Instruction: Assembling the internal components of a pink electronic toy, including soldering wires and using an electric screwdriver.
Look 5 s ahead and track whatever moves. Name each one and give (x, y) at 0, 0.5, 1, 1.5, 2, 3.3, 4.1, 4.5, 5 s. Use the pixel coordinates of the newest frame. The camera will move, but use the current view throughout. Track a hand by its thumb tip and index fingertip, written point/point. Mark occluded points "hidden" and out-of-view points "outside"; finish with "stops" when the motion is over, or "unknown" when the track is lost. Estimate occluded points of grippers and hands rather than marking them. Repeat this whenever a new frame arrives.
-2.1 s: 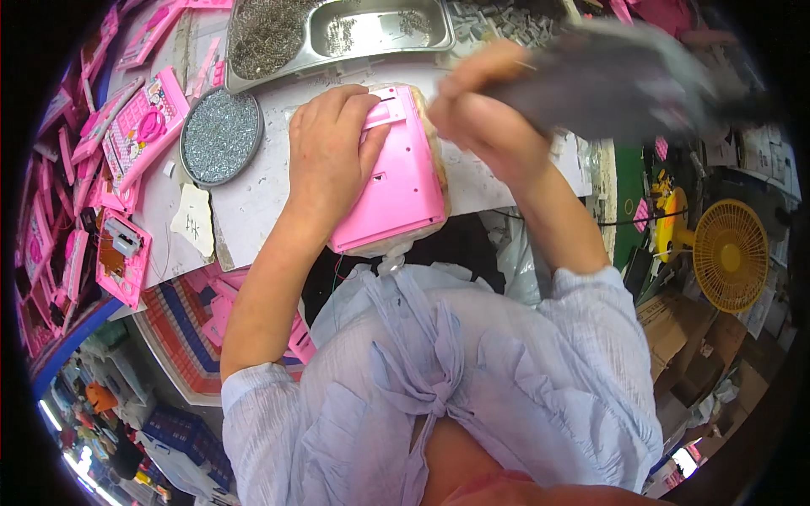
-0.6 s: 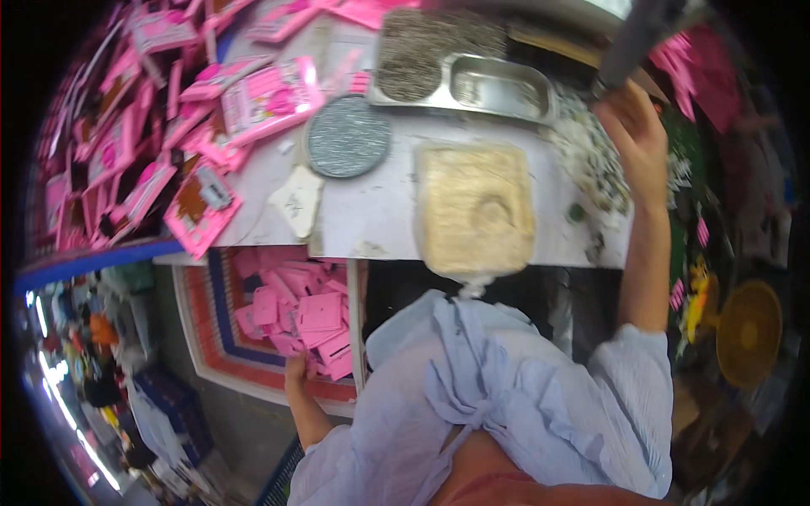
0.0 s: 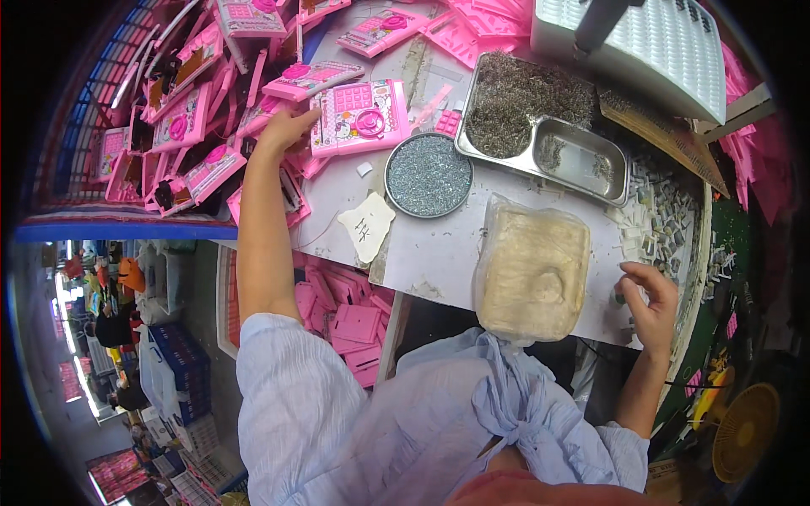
pink toy casing with circuit board: (359, 118) (332, 103) (489, 186) (536, 272) stops
small round black speaker: hidden hidden hidden hidden hidden hidden hidden (596, 280) (546, 306)
left hand: (322, 107)/(314, 121) (314, 87)/(305, 105) (454, 280)/(424, 206) (482, 321)/(498, 305) (489, 339)/(509, 313) (478, 327)/(480, 314) (476, 333)/(481, 323) (481, 329)/(486, 318) (478, 325)/(484, 313)
right hand: (625, 284)/(623, 269) (358, 130)/(347, 93) (530, 168)/(507, 175) (561, 288)/(584, 294) (548, 328)/(539, 302) (490, 332)/(494, 316) unknown

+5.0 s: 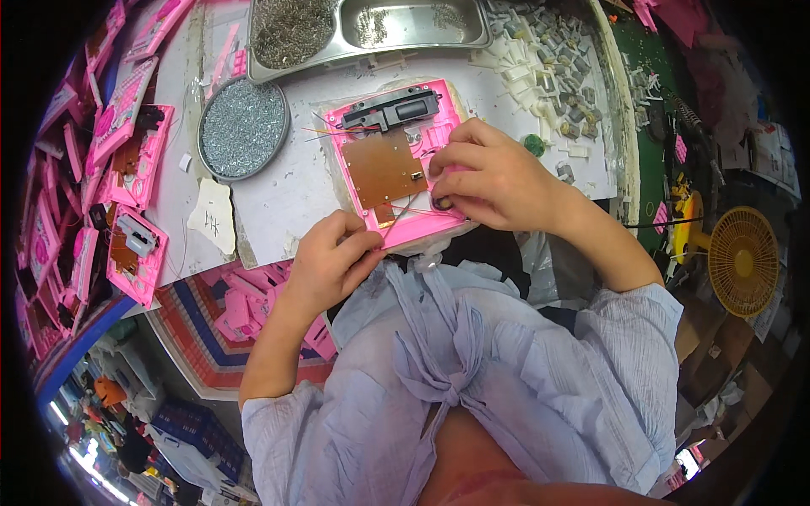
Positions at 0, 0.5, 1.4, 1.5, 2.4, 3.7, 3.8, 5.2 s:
white plastic latch: hidden hidden (587, 126) (576, 128) (523, 159) (523, 222) (534, 216) (446, 164)
left hand: (379, 254)/(375, 239) (375, 254)/(406, 216) (360, 21)/(354, 16) (384, 34)/(382, 29) (433, 158)/(418, 151) (439, 153)/(432, 143) (442, 161)/(437, 148) (410, 161)/(404, 157)
right hand: (455, 202)/(444, 192) (455, 214)/(445, 202) (586, 132)/(590, 129) (578, 136)/(581, 132) (523, 180)/(524, 146) (526, 237)/(517, 212) (535, 234)/(528, 205) (481, 174)/(473, 153)

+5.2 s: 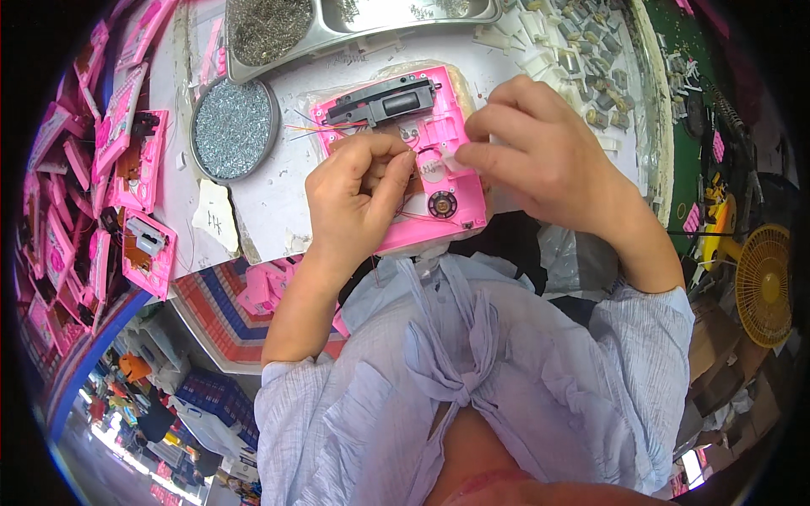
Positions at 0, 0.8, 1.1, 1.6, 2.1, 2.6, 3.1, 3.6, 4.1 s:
white plastic latch: (443, 164) (460, 169) (467, 174) (444, 172) (431, 182) (440, 181) (440, 181) hidden hidden
small gray motor: hidden hidden hidden hidden hidden hidden hidden (606, 85) (517, 153)
left hand: (406, 157)/(400, 154) (425, 181)/(424, 153) (444, 177)/(449, 139) (387, 190)/(382, 159) (378, 179)/(374, 167) (416, 173)/(410, 151) (405, 208)/(406, 198) (470, 166)/(459, 128) (502, 153)/(496, 141)
right hand: (487, 173)/(476, 152) (489, 176)/(477, 157) (496, 182)/(484, 162) (475, 179)/(456, 162) (460, 196)/(446, 179) (496, 192)/(490, 169) (621, 82)/(616, 69) (596, 94)/(600, 75) outside

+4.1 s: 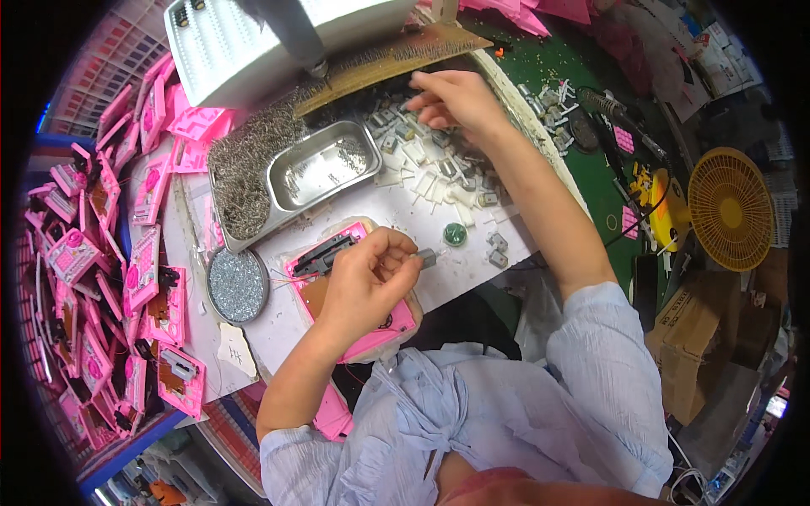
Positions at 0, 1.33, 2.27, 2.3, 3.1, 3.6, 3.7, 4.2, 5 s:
small gray motor: (425, 258) (408, 277) (411, 267) (407, 266) (396, 223) (390, 195) hidden hidden hidden
small gray motor: hidden (463, 49) hidden hidden (432, 261) (468, 288) (471, 280) (470, 271) (461, 281)
brown screw holder board: (390, 66) (433, 105) (429, 98) stops
left hand: (414, 263)/(408, 256) (394, 281)/(391, 273) (397, 272)/(394, 264) (393, 272)/(390, 264) (420, 278)/(414, 258) (402, 208)/(400, 194) (354, 155)/(348, 150) (349, 135)/(344, 129) (365, 152)/(356, 147)
right hand: (416, 78)/(414, 88) (471, 57)/(476, 52) (458, 39)/(463, 31) (454, 49)/(456, 39) (445, 271)/(425, 234) (486, 281)/(463, 268) (485, 267)/(444, 256) (481, 262)/(443, 263) (475, 282)/(444, 268)

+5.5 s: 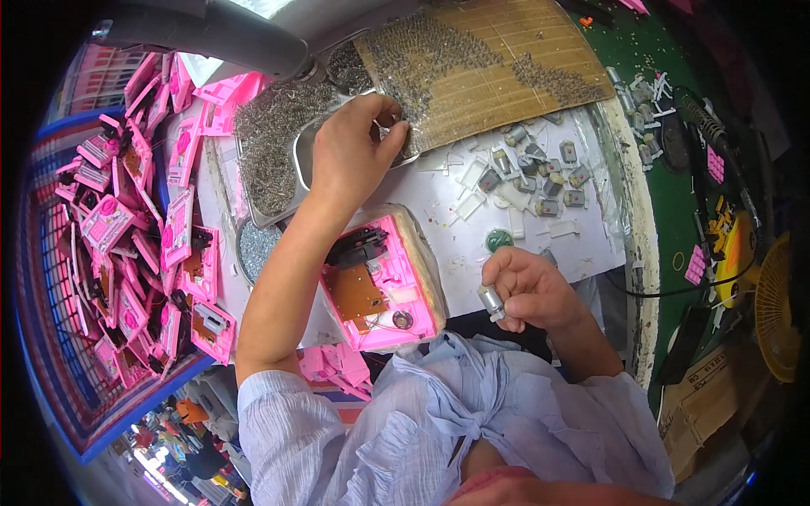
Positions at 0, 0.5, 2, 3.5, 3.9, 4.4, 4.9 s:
small gray motor: (492, 301) (486, 307) (505, 290) (506, 236) (415, 300) (402, 301) (404, 325)
left hand: (401, 127)/(394, 120) (405, 139)/(403, 127) (422, 103)/(430, 93) (397, 291)/(408, 278) (401, 314)/(395, 294) (399, 318)/(381, 296) (397, 337)/(381, 319)
right hand: (503, 308)/(479, 280) (497, 315)/(473, 287) (515, 300)/(498, 266) (516, 244)/(504, 221) (418, 320)/(410, 279) (411, 316)/(403, 282) (414, 334)/(402, 308)

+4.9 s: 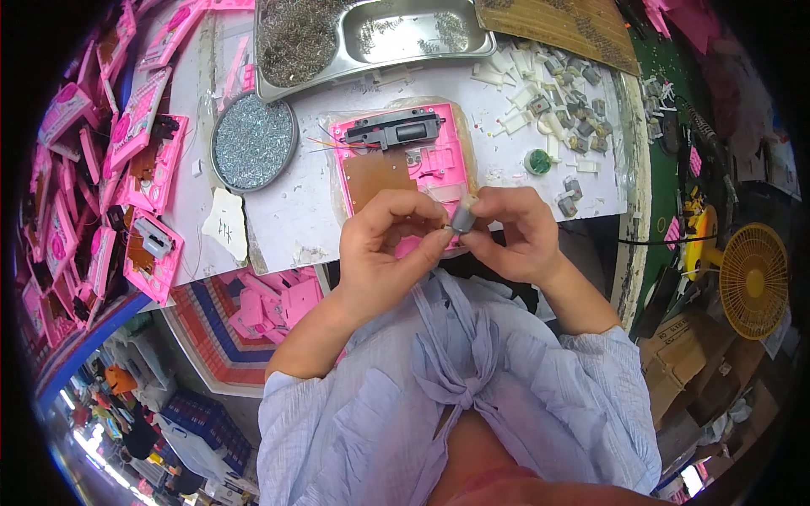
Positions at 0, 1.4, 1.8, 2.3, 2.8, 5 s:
small gray motor: (463, 219) (488, 152) (446, 158) stops
left hand: (444, 236)/(434, 210) (419, 193)/(416, 176) (368, 177)/(354, 148) (373, 198)/(370, 189) (365, 198)/(358, 184) (426, 173)/(424, 164)
right hand: (461, 236)/(470, 195) (493, 170)/(490, 141) (460, 167)/(455, 146) (464, 155)/(461, 137) (383, 175)/(372, 164) (745, 241)/(737, 227)

